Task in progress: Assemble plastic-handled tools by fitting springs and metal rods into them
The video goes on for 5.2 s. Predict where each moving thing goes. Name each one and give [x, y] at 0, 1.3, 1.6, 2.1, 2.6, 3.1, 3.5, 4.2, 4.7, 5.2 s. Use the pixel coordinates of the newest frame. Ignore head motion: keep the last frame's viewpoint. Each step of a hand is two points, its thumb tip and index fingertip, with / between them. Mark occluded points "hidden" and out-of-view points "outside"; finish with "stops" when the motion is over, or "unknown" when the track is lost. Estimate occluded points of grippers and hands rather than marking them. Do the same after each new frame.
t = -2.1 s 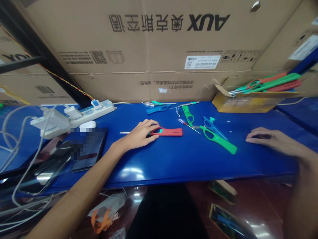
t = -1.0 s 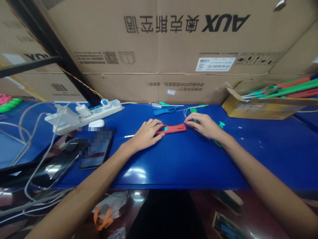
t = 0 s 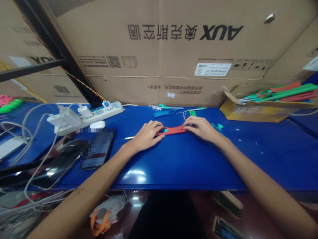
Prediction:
small screwdriver: hidden [199, 113] [195, 117] [191, 119] [189, 116] [189, 116] [191, 117] stops
right hand: [184, 127]/[183, 129] [197, 111]/[194, 100] [196, 114]/[189, 104] [193, 115]/[187, 106] [187, 119]/[183, 105] [191, 115]/[185, 105] [194, 111]/[189, 105] [195, 113]/[188, 104] [194, 115]/[186, 109] [195, 112]/[188, 109]

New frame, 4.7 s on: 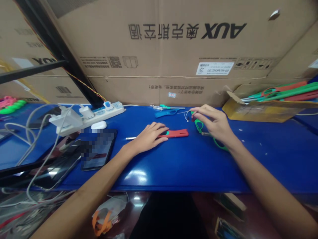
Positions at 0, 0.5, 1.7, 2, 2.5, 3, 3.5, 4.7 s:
small screwdriver: [194, 119] [194, 117] [192, 117] [193, 117] [193, 116] [194, 117] [194, 119] [201, 126]
right hand: [196, 115]/[188, 110] [197, 112]/[190, 109] [196, 114]/[189, 110] [196, 114]/[188, 108] [195, 115]/[187, 106] [197, 114]/[189, 104] [193, 117]/[186, 111] [200, 121]/[198, 119]

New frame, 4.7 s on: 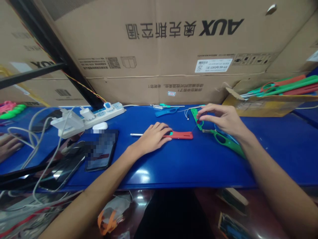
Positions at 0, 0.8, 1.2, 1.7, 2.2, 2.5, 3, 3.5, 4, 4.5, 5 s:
red utility lighter: [174, 135] [173, 133] [172, 132] [176, 118] [189, 113] [190, 112] [186, 118] [189, 112] [291, 75] [296, 85] hidden
small screwdriver: [201, 123] [199, 119] [186, 121] [186, 124] [187, 127] stops
left hand: [172, 138]/[173, 131] [172, 139]/[170, 131] [169, 136]/[169, 127] [173, 133]/[176, 125] [173, 139]/[171, 142] [173, 138]/[170, 142] [173, 138]/[170, 142] [173, 139]/[171, 142] [173, 139]/[171, 142] [173, 138]/[171, 141] [164, 125]/[165, 127]
right hand: [200, 118]/[198, 117] [195, 111]/[204, 119] [188, 120]/[192, 122] [183, 125]/[188, 124] [191, 118]/[199, 121] [193, 116]/[200, 121] [191, 121]/[198, 124] [192, 115]/[197, 117] [311, 71]/[304, 72] [278, 82]/[265, 88] [193, 115]/[198, 113]

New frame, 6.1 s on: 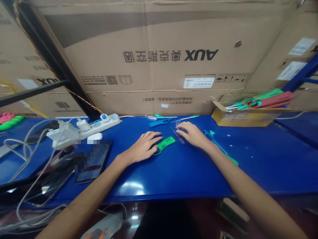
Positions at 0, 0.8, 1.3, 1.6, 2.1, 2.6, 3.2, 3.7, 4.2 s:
metal rod with green collar and wires: [188, 118] [190, 117] [181, 96] [165, 113] [155, 127] [156, 126] [160, 133] [152, 129] [154, 127]
left hand: [157, 146]/[165, 140] [183, 120]/[185, 120] [171, 105]/[173, 100] [167, 123]/[167, 119] [167, 136]/[166, 134] [152, 124]/[149, 116] [159, 139]/[165, 131] [153, 133]/[159, 127] [152, 130]/[159, 125]
right hand: [177, 131]/[175, 131] [190, 121]/[190, 124] [191, 112]/[187, 113] [174, 123]/[165, 121] [165, 135]/[164, 139] [172, 128]/[173, 131] [174, 128]/[168, 132] [173, 146]/[172, 141] [165, 143]/[165, 142]

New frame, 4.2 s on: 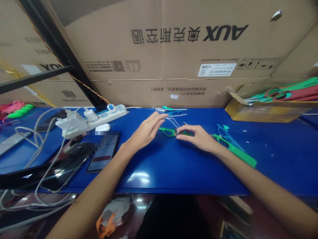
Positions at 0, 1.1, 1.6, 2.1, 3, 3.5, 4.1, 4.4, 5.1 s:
metal rod with green collar and wires: [167, 118] [162, 129] [163, 129] stops
left hand: [163, 122]/[171, 116] [162, 132]/[165, 132] [164, 131]/[167, 130] [164, 133]/[165, 132] stops
right hand: [176, 136]/[175, 135] [179, 133]/[177, 134] [180, 133]/[178, 134] [181, 133]/[182, 135] [183, 134]/[184, 135] [183, 133]/[183, 136] [181, 131]/[181, 134] [180, 132]/[181, 134] [182, 136]/[179, 136]

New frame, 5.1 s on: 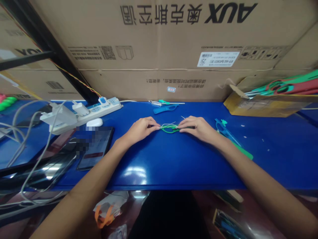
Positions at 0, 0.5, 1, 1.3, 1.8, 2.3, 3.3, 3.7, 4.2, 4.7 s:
metal rod with green collar and wires: [159, 126] [159, 126] [159, 127] [139, 130] [139, 131] stops
left hand: [160, 128]/[162, 128] [159, 127]/[161, 127] [160, 128]/[162, 126] [167, 128]/[167, 124] [169, 129]/[166, 129] [166, 129]/[166, 129] [164, 128]/[168, 128] [164, 129]/[165, 129] [166, 129]/[169, 129] [166, 128]/[168, 129]
right hand: [179, 131]/[176, 131] [184, 135]/[175, 131] [181, 131]/[176, 127] [176, 131]/[174, 129] [174, 131]/[174, 130] stops

